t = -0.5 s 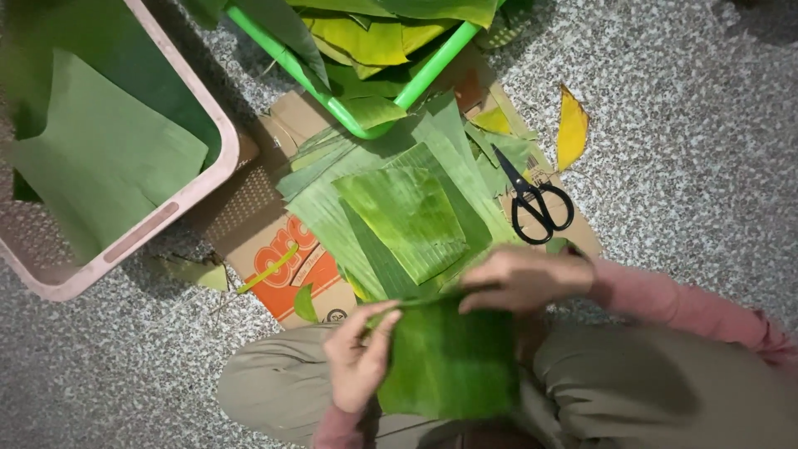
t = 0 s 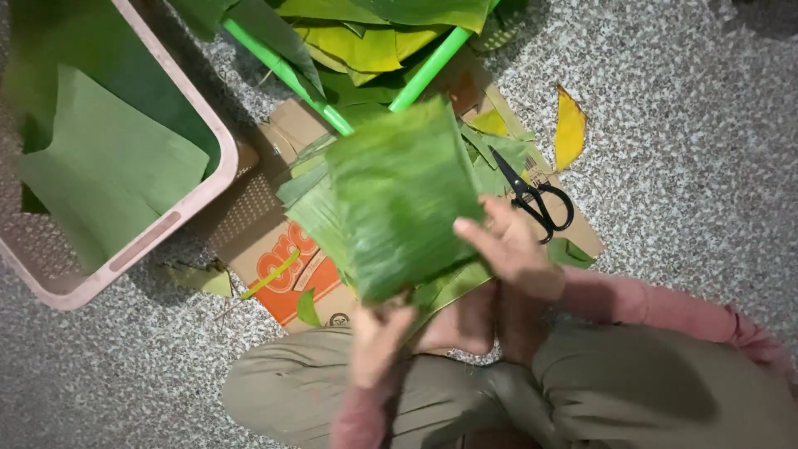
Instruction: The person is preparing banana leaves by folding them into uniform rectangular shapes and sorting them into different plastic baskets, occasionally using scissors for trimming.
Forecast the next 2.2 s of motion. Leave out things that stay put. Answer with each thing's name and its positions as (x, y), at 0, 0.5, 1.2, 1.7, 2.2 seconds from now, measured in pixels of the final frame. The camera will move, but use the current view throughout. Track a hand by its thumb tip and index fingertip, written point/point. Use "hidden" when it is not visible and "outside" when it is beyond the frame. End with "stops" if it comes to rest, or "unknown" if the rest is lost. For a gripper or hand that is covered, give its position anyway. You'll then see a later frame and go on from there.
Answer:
glossy dark green folded banana leaf: (404, 200) (399, 232) (393, 226) stops
pale green banana leaf piece: (110, 165) (110, 165) (110, 165) (110, 165) (86, 170)
left hand: (398, 301)/(382, 271) (374, 256)/(336, 232) (436, 242)/(417, 202) (163, 170)/(167, 138) (125, 146)/(133, 147)
right hand: (453, 230)/(453, 208) (459, 218)/(460, 209) (444, 215)/(421, 197) (408, 259)/(388, 227) (408, 266)/(387, 230)

